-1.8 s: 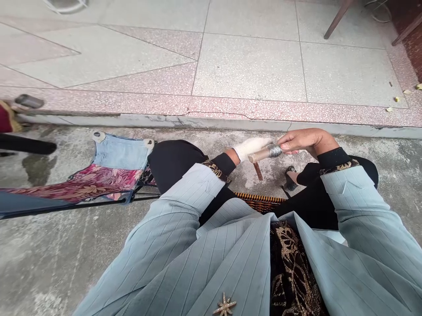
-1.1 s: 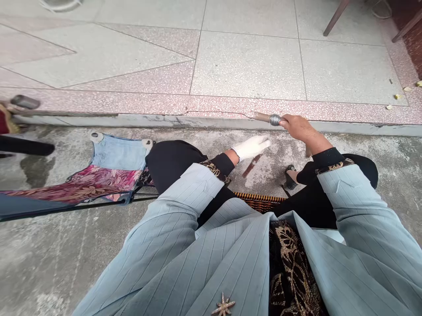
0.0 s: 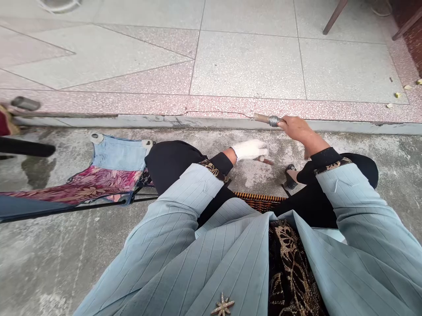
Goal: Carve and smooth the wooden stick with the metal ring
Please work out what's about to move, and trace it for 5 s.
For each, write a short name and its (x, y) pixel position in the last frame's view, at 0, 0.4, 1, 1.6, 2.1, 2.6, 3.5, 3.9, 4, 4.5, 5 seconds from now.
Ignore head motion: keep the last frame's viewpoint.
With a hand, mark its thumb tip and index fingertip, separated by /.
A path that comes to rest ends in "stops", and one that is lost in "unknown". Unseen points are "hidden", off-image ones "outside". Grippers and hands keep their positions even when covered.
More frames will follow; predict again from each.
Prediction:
thick pale wooden stick with metal wire coil: (282, 123) (281, 146) (277, 122) (275, 100) (283, 108) (277, 129) (274, 135) (282, 118) (285, 112) (281, 134) (285, 113)
thin dark brown wooden stick: (265, 161) (263, 156) (259, 149) (251, 154) (247, 152) (242, 150) (245, 149) (246, 149) (246, 149) (252, 153) (244, 152)
right hand: (277, 124)/(281, 127) (278, 146)/(280, 153) (272, 123)/(274, 125) (272, 81)/(270, 99) (278, 95)/(278, 106) (274, 131)/(268, 134) (270, 139)/(272, 135) (277, 120)/(284, 117) (278, 113)/(284, 116) (278, 133)/(279, 140) (280, 115)/(283, 117)

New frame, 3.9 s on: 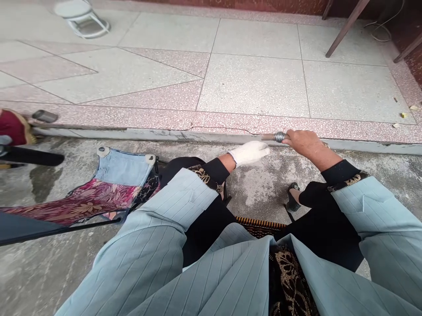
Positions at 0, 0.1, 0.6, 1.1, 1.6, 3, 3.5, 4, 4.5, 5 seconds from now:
thick pale wooden stick with metal wire coil: (288, 138) (290, 132) (287, 157) (291, 134) (281, 160) (280, 162) (287, 141) (287, 161) (287, 143) (292, 159)
thin dark brown wooden stick: (250, 170) (250, 170) (256, 175) (248, 174) hidden hidden (254, 180) (258, 177) (264, 175) (257, 170)
left hand: (271, 151)/(265, 158) (276, 153)/(269, 161) (275, 156)/(267, 161) (278, 159)/(272, 164) (267, 159)/(260, 162) (264, 161)/(260, 164) (274, 165)/(270, 169) unknown
right hand: (282, 140)/(289, 137) (283, 134)/(289, 136) (284, 158)/(284, 162) (285, 137)/(288, 138) (277, 165)/(279, 163) (275, 163)/(276, 164) (281, 143)/(284, 142) (282, 163)/(282, 167) (280, 145)/(285, 144) (286, 160)/(286, 167)

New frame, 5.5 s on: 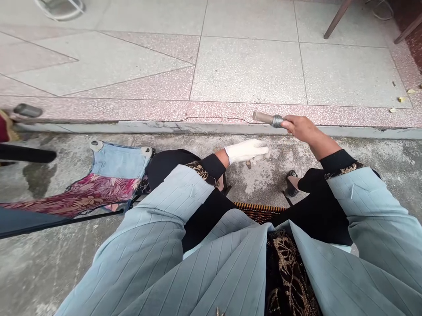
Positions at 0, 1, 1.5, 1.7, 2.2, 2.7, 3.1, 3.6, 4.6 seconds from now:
thick pale wooden stick with metal wire coil: (286, 124) (283, 125) (280, 142) (273, 151) (283, 126) (274, 151) (282, 129) (276, 148) (288, 139)
thin dark brown wooden stick: (249, 164) (251, 167) (256, 167) (258, 167) (263, 167) (257, 161) (252, 157) (258, 170) (254, 163)
right hand: (278, 125)/(283, 130) (274, 123)/(279, 130) (276, 140)/(277, 149) (268, 154)/(271, 155) (275, 123)/(280, 131) (270, 153)/(274, 156) (276, 131)/(282, 132) (272, 150)/(274, 155) (289, 129)/(283, 140)

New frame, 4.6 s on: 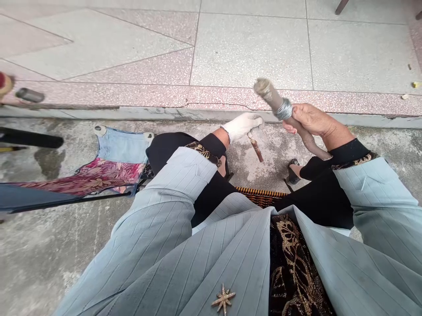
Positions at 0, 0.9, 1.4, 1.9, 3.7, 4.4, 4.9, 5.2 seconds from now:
thick pale wooden stick with metal wire coil: (292, 120) (287, 124) (279, 122) (280, 117) (253, 166) stops
thin dark brown wooden stick: (256, 148) (259, 152) (259, 144) (259, 135) (278, 142) (287, 120) (280, 109) (277, 101)
left hand: (263, 122)/(263, 128) (269, 126)/(264, 130) (269, 127)/(265, 133) (269, 105)/(269, 117) (251, 124)/(251, 122) (264, 83)/(269, 87) (264, 68)/(264, 79) (272, 81)/(272, 87)
right hand: (293, 110)/(286, 124) (285, 113)/(280, 128) (271, 124)/(278, 128) (272, 102)/(274, 116) (260, 122)/(262, 129) (269, 96)/(266, 97) (269, 103)/(264, 100) (269, 105)/(268, 103)

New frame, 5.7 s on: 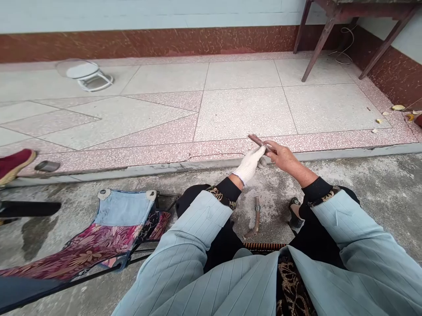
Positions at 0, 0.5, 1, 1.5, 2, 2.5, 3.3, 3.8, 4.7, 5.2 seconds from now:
thick pale wooden stick with metal wire coil: (257, 214) (257, 214) (257, 214) (257, 214) (257, 214) (257, 214) (257, 214) (257, 214) (257, 214) (251, 203)
thin dark brown wooden stick: (274, 153) (292, 173) (287, 155) (286, 184) (288, 155) (287, 166) (282, 181) (289, 153) (291, 152) (280, 187)
left hand: (266, 146)/(269, 152) (265, 170)/(267, 172) (272, 172)/(274, 176) (266, 172)/(269, 173) (272, 178)/(272, 182) (269, 168)/(271, 170) (262, 165)/(264, 167) (273, 178)/(271, 183) (278, 179)/(277, 185) (268, 174)/(267, 177)
right hand: (268, 155)/(262, 143) (282, 180)/(277, 180) (282, 156)/(274, 149) (287, 190)/(277, 188) (283, 157)/(278, 152) (286, 173)/(277, 171) (284, 185)/(275, 185) (283, 155)/(279, 154) (284, 154)/(280, 153) (280, 192)/(282, 194)

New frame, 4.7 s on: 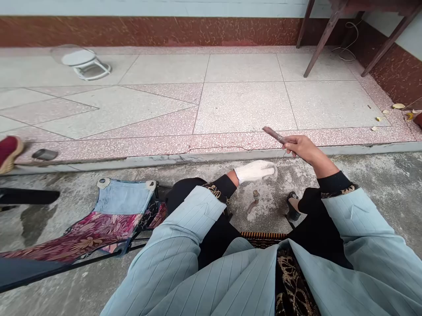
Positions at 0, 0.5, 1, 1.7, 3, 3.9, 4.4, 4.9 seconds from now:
thick pale wooden stick with metal wire coil: (254, 202) (248, 193) (250, 193) (251, 180) (257, 193) (252, 195) (254, 186) hidden
thin dark brown wooden stick: (290, 146) (278, 180) (286, 149) (283, 156) (289, 158) (287, 157) (298, 149) (294, 156)
left hand: (276, 172)/(275, 178) (266, 166)/(265, 169) (273, 167)/(271, 173) (268, 159)/(268, 164) (276, 177)/(273, 180) (278, 173)/(274, 180) (276, 164)/(277, 173) (276, 180)/(271, 183)
right hand: (282, 147)/(279, 146) (278, 184)/(280, 186) (280, 152)/(280, 154) (279, 163)/(279, 165) (281, 162)/(283, 163) (282, 161)/(283, 163) (292, 148)/(290, 151) (286, 158)/(287, 160)

